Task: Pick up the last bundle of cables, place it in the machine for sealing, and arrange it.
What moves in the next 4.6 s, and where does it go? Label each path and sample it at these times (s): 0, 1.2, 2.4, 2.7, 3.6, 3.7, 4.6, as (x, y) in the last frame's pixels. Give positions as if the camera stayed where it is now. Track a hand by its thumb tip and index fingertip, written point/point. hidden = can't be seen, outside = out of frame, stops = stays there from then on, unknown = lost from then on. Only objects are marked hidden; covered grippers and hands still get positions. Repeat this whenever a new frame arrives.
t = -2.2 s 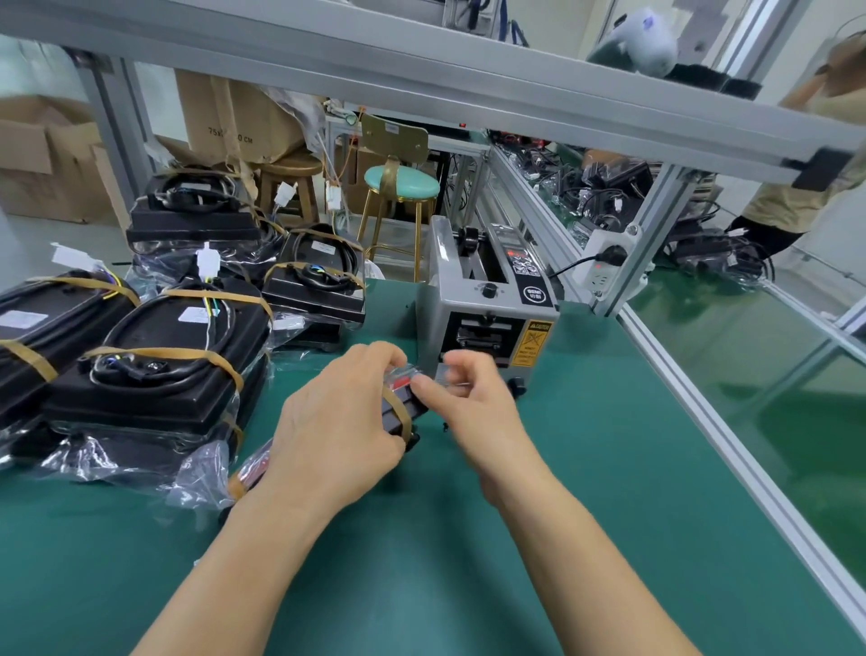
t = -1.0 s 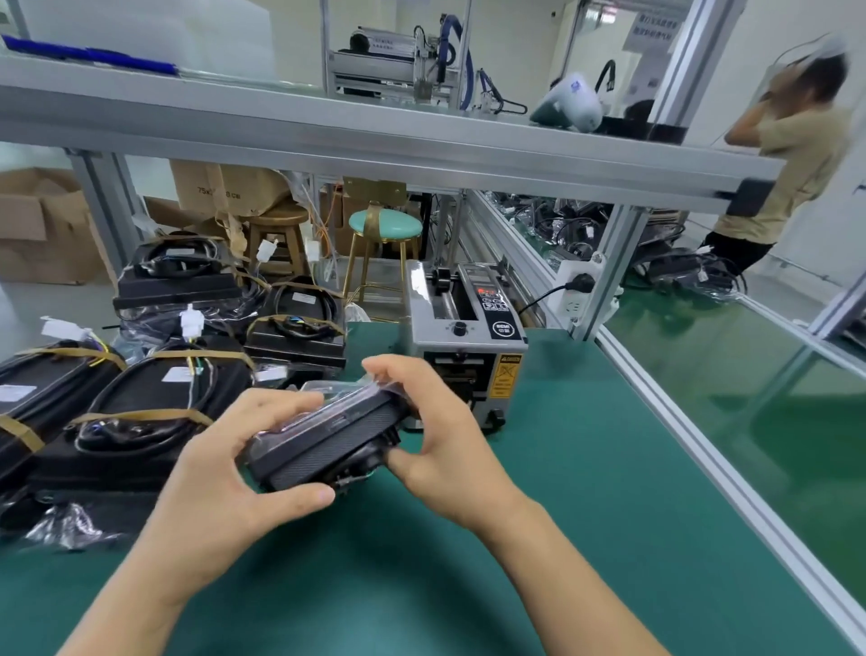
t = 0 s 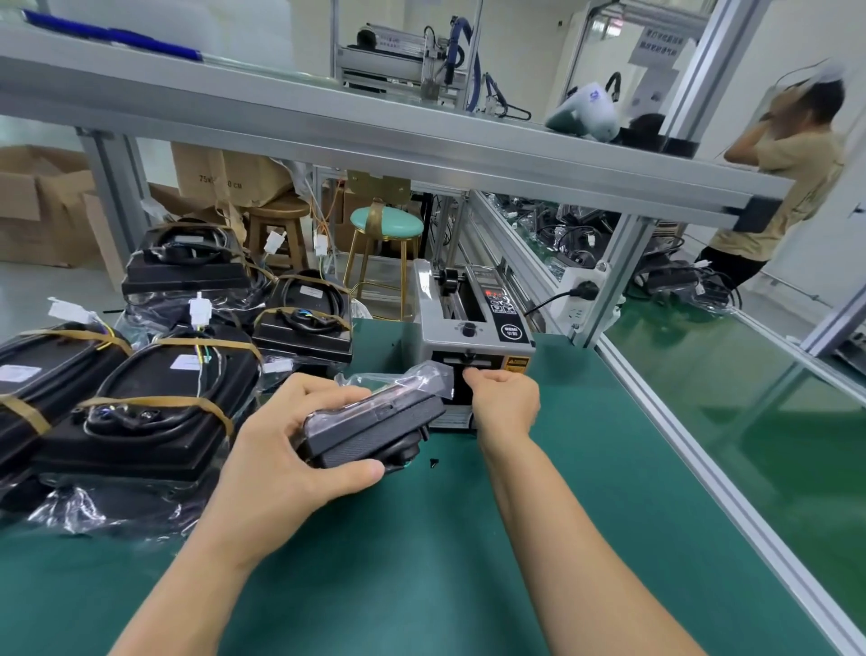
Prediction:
black plastic-wrapped unit with banded cable: (372, 426) (375, 419) (379, 417) (339, 421) (399, 470) (395, 489) (402, 486)
left hand: (386, 479)/(382, 398) (400, 464)/(381, 379) (391, 470)/(379, 384) (278, 444)/(302, 373) (288, 457)/(298, 393) (307, 461)/(326, 435) (351, 543)/(350, 441)
right hand: (468, 368)/(470, 375) (399, 403)/(397, 413) (371, 411)/(415, 360) (393, 488)/(414, 375) (443, 514)/(427, 451) (446, 519)/(421, 458) (471, 516)/(429, 462)

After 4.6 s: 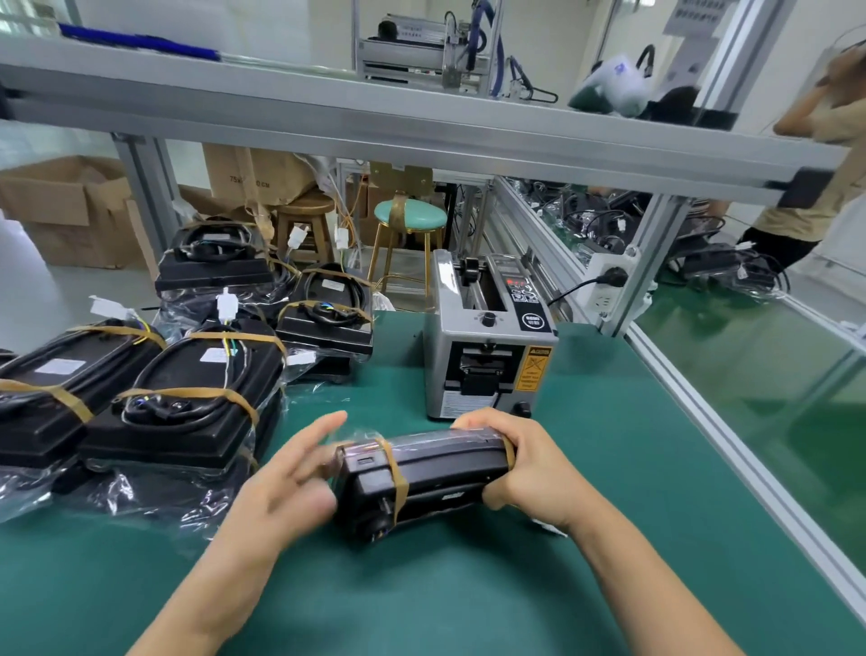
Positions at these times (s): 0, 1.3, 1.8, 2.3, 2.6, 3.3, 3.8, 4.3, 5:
black plastic-wrapped unit with banded cable: (422, 476) (378, 477) (362, 494) (363, 489) (363, 491) (373, 480) (388, 481) (402, 490) (399, 489)
left hand: (369, 531)/(369, 431) (376, 541)/(349, 459) (384, 534)/(360, 464) (387, 531)/(358, 458) (383, 531)/(356, 464) (355, 537)/(333, 459) (394, 463)/(382, 408) (425, 418)/(421, 426) (433, 445)/(428, 455)
right hand: (491, 507)/(449, 453) (467, 366)/(467, 373) (362, 491)/(361, 509) (354, 485)/(352, 502) (351, 494)/(350, 516) (423, 476)/(436, 408) (428, 453)/(422, 427) (442, 450)/(434, 446) (448, 434)/(446, 446)

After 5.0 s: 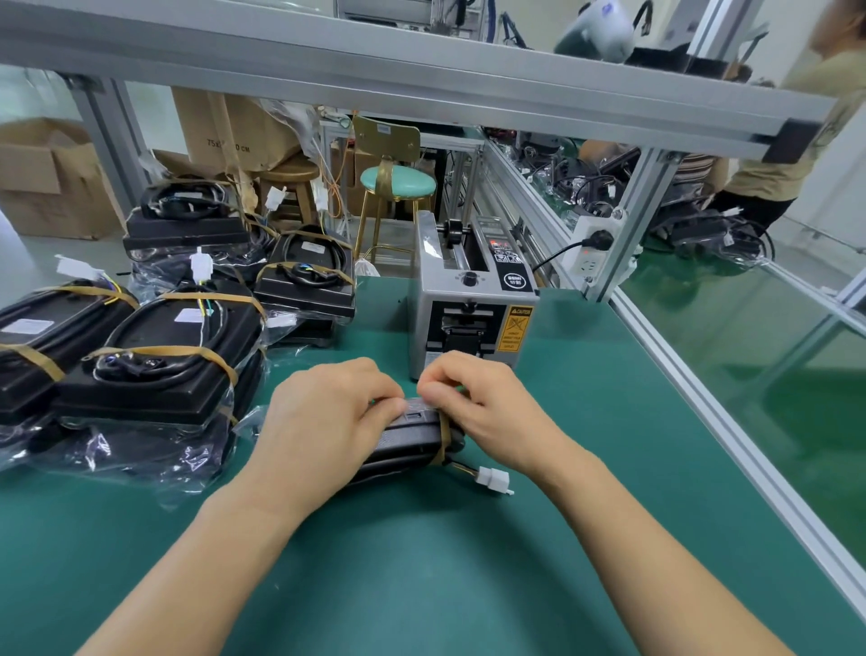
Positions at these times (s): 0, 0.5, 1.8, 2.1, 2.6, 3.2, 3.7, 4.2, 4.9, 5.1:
black plastic-wrapped unit with banded cable: (376, 441) (377, 444) (349, 416) (344, 414) (346, 417) (348, 418) (344, 425) (349, 425) (345, 417) (341, 414)
left hand: (409, 397)/(405, 409) (397, 378)/(390, 389) (358, 435)/(356, 384) (356, 423)/(353, 377) (357, 425)/(353, 381) (358, 428)/(356, 376) (353, 456)/(382, 393) (354, 457)/(375, 409) (348, 450)/(344, 384) (356, 437)/(351, 372)
right hand: (426, 390)/(423, 401) (412, 398)/(417, 407) (473, 320)/(474, 324) (389, 374)/(381, 385) (383, 389)/(370, 396) (380, 396)/(370, 400) (376, 392)/(369, 406) (381, 394)/(374, 401) (372, 399)/(395, 375) (410, 409)/(432, 373)

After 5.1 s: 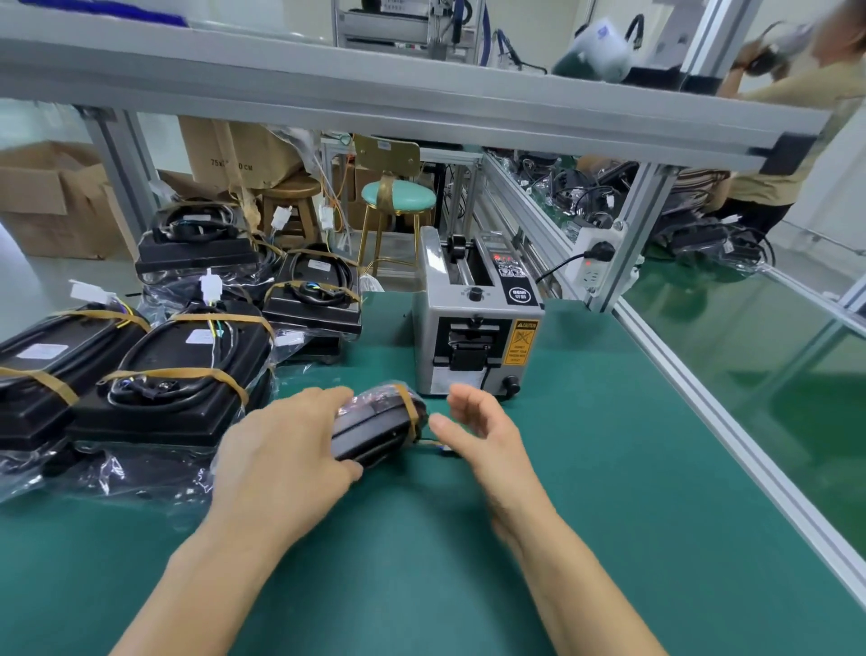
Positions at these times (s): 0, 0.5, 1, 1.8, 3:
black plastic-wrapped unit with banded cable: (352, 433) (395, 434) (442, 466) (344, 402) (327, 407)
left hand: (367, 455)/(361, 390) (372, 506)/(366, 388) (385, 536)/(402, 416) (306, 401)/(292, 376) (333, 433)/(322, 395)
right hand: (420, 426)/(441, 389) (512, 478)/(589, 339) (458, 563)/(494, 390) (357, 413)/(378, 371) (335, 397)/(364, 384)

